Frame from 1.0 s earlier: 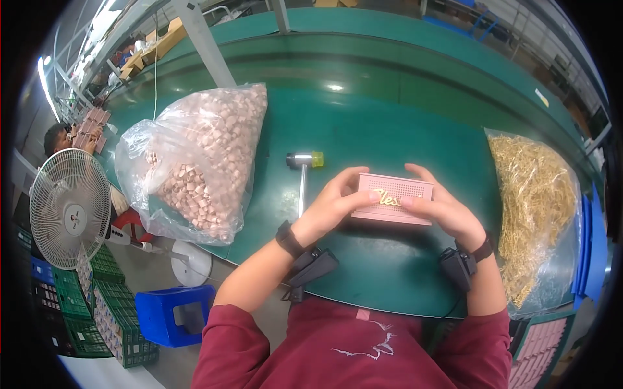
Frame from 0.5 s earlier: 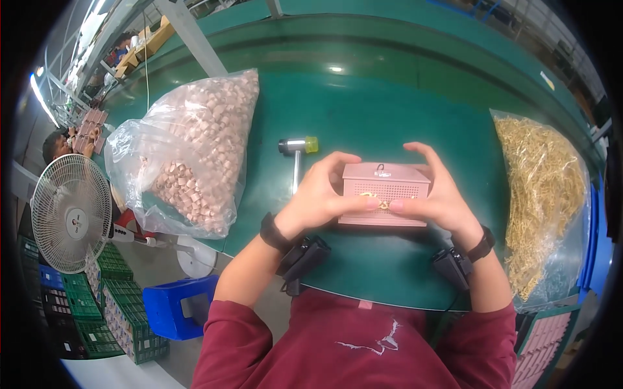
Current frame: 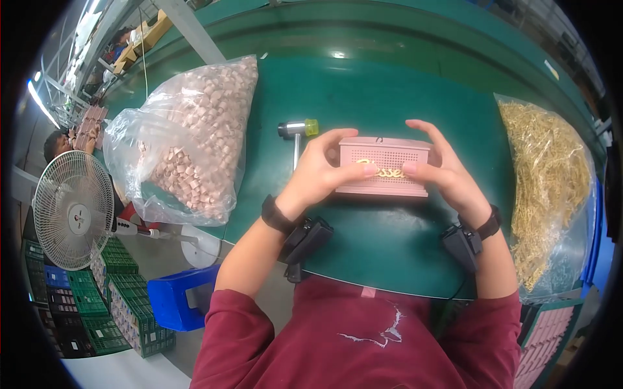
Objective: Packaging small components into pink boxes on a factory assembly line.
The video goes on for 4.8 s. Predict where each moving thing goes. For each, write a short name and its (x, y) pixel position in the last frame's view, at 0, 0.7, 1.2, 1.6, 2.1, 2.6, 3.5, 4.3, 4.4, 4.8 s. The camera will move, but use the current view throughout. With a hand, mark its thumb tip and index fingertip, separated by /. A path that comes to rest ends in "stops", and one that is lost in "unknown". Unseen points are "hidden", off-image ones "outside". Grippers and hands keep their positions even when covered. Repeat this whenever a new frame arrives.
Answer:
pink box with gold lettering: (384, 167) (385, 170) (384, 168) (383, 161) (378, 163) (379, 162) (388, 142) (376, 147) (381, 148) (387, 152)
small pink knob: hidden hidden hidden hidden hidden hidden hidden (313, 122) (344, 130) (394, 117)
left hand: (371, 169)/(359, 135) (370, 168)/(357, 144) (367, 161)/(354, 143) (360, 148)/(358, 139) (354, 151)/(353, 135) (356, 152)/(350, 132) (359, 166)/(346, 128) (315, 120)/(324, 97) (350, 129)/(364, 113) (399, 122)/(403, 116)
right hand: (406, 168)/(407, 124) (384, 180)/(395, 124) (401, 172)/(395, 129) (405, 153)/(401, 126) (406, 152)/(404, 123) (402, 164)/(403, 123) (410, 168)/(422, 103) (395, 174)/(414, 127) stops

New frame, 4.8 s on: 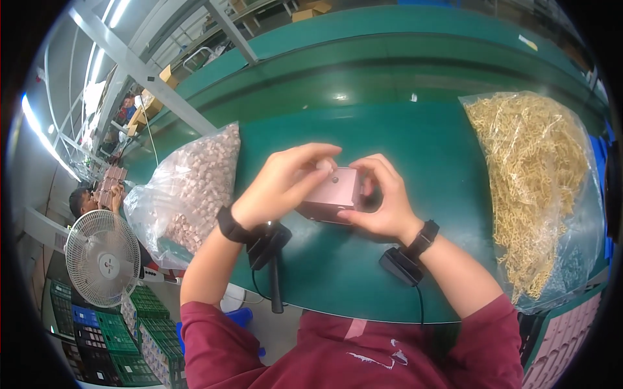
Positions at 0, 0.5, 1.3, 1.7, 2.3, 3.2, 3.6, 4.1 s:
pink box with gold lettering: (333, 194) (325, 191) (343, 193) (338, 194) (324, 193) (330, 190) (329, 190) (524, 326)
small pink knob: (324, 165) (331, 172) (329, 180) (333, 176) (330, 173) (325, 168) (331, 171) hidden
left hand: (327, 169)/(335, 161) (325, 172)/(326, 166) (323, 184)/(329, 172) (335, 179)/(330, 173) (334, 175)/(325, 170) (318, 190)/(324, 163) (317, 218)/(314, 192) (418, 299)/(452, 309)
right hand: (343, 213)/(353, 167) (343, 217)/(351, 169) (345, 216)/(350, 168) (346, 217)/(352, 169) (341, 211)/(349, 166) (346, 199)/(352, 157) (371, 160)/(346, 173) (509, 368)/(572, 291)

